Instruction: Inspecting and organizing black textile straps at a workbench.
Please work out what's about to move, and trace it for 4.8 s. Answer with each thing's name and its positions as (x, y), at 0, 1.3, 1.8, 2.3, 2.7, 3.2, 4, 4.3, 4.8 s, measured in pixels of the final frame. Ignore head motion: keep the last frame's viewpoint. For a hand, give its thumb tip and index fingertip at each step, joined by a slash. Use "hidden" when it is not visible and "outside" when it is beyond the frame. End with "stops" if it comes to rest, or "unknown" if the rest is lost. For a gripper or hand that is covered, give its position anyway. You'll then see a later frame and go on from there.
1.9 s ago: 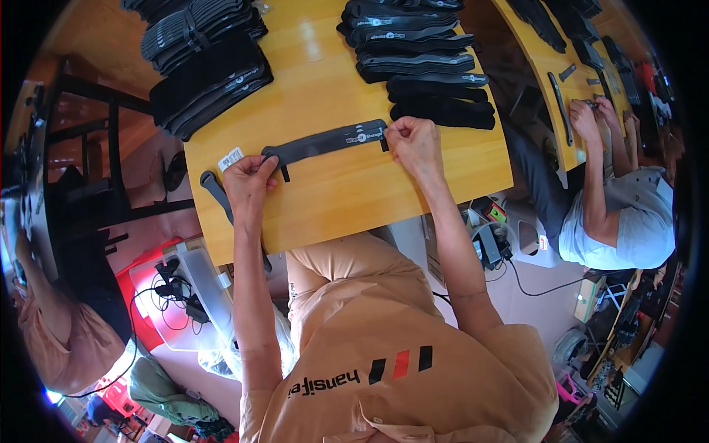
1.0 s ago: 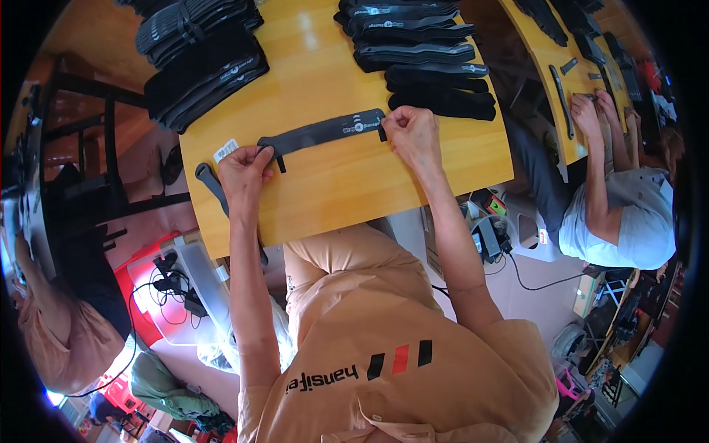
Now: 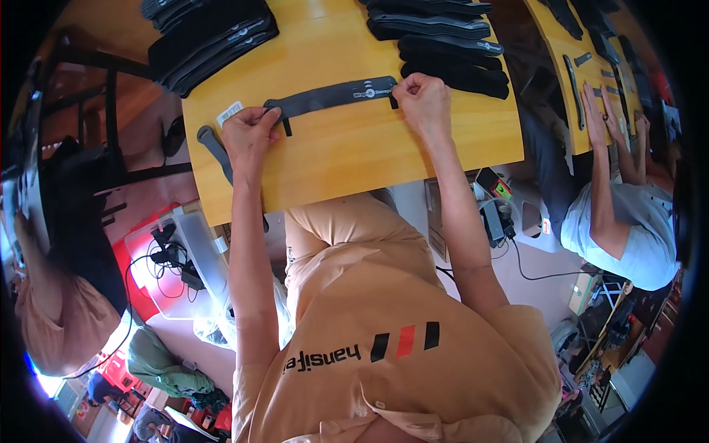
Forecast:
left hand: (275, 109)/(271, 115) (276, 105)/(270, 117) (274, 103)/(260, 106) (270, 105)/(264, 108) (322, 115)/(305, 88) unknown
right hand: (398, 88)/(400, 91) (394, 84)/(399, 87) (393, 81)/(394, 84) (393, 81)/(396, 85) (390, 106)/(391, 86) (370, 123)/(373, 89) (376, 116)/(376, 87) (377, 131)/(377, 104) (274, 217)/(250, 211)

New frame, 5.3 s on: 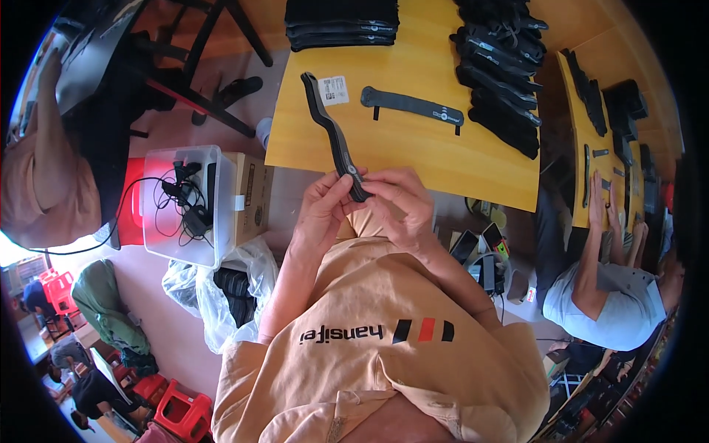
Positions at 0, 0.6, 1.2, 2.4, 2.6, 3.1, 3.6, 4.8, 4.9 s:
thin bundle of dark straps: (335, 135) (342, 124) (339, 125) (345, 128) (345, 127) (342, 131) (340, 134) (378, 187) (381, 180)
left hand: (343, 176)/(358, 168) (361, 182)/(363, 170) (365, 178)/(363, 166) (377, 187)/(370, 161) (375, 187)/(369, 162) (374, 188)/(365, 167) (368, 194)/(368, 170) (370, 219)/(362, 245) (368, 214)/(361, 242)
right hand: (370, 201)/(369, 186) (376, 200)/(378, 186) (375, 190)/(377, 179) (394, 187)/(389, 174) (387, 197)/(385, 181) (383, 193)/(381, 184) (382, 188)/(383, 185) (391, 219)/(403, 232) (399, 203)/(408, 217)

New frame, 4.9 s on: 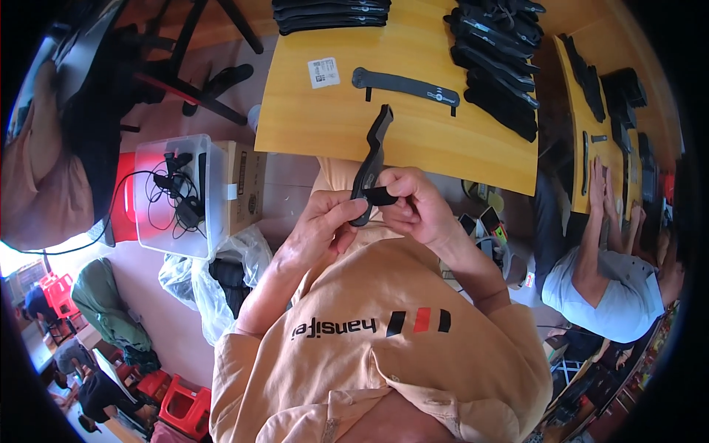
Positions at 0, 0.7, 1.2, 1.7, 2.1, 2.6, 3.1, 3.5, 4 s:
thin bundle of dark straps: (372, 162) (380, 158) (401, 202) (303, 123) (293, 93) stops
dark gray strap with white logo: (380, 196) (385, 193) (490, 116) (534, 73) (518, 106) (412, 175) (400, 128) (403, 99) (402, 97)
left hand: (360, 198)/(353, 228) (366, 196)/(360, 224) (348, 248)/(331, 271) (292, 163)/(295, 191) (275, 144)/(277, 163) (406, 189)/(400, 186) (356, 126)/(353, 129) (354, 93)/(353, 97) (355, 89)/(346, 86)
right hand: (392, 186)/(402, 200) (371, 196)/(380, 196) (532, 70)/(534, 104) (600, 78)/(578, 97) (571, 134)/(559, 126) (449, 176)/(447, 163) (457, 138)/(458, 138) (456, 112)/(453, 110) (452, 111)/(453, 109)

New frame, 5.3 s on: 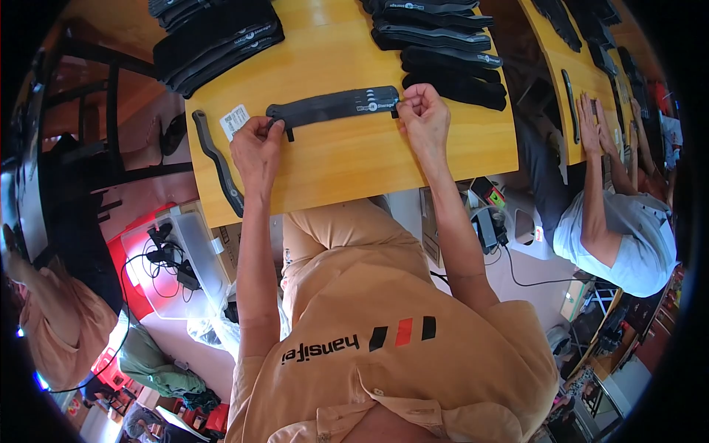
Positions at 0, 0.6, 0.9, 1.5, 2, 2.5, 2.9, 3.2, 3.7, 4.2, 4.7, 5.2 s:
left hand: (278, 122)/(270, 124) (279, 120)/(271, 123) (276, 121)/(269, 124) (277, 120)/(269, 124) (277, 120)/(270, 126) (277, 118)/(269, 126) (278, 117)/(267, 126) (281, 114)/(270, 121) (278, 113)/(254, 108) (322, 136)/(299, 99) (344, 146)/(322, 101) (299, 146)/(257, 115)
right hand: (400, 105)/(404, 97) (398, 104)/(404, 97) (398, 105)/(402, 97) (398, 104)/(403, 97) (399, 104)/(403, 98) (397, 102)/(402, 97) (395, 100)/(401, 97) (396, 97)/(400, 97) (394, 91)/(397, 93) (371, 126)/(373, 101) (356, 141)/(364, 100) (399, 128)/(406, 109)

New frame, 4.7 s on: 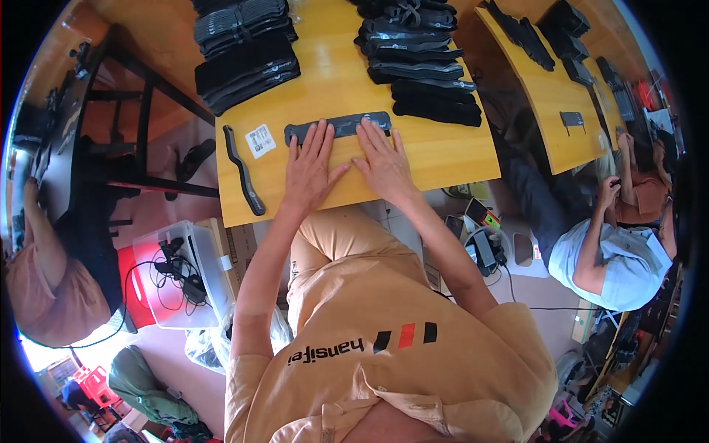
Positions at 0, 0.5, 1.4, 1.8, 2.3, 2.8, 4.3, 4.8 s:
thin bundle of dark straps: (241, 169) (241, 169) (270, 193) (274, 182) (274, 180) (277, 182) (269, 180) (253, 201)
left hand: (347, 164)/(329, 126) (310, 162)/(277, 133) (287, 210)/(285, 206) (289, 213)/(291, 203) (298, 217)/(297, 201) (301, 218)/(300, 202) (307, 218)/(299, 200) (294, 225)/(298, 231)
right hand: (357, 160)/(363, 126) (393, 147)/(398, 132) (308, 243)/(296, 221) (316, 233)/(309, 219) (326, 224)/(315, 219) (329, 224)/(319, 219) (320, 216)/(314, 213) (301, 222)/(298, 218)

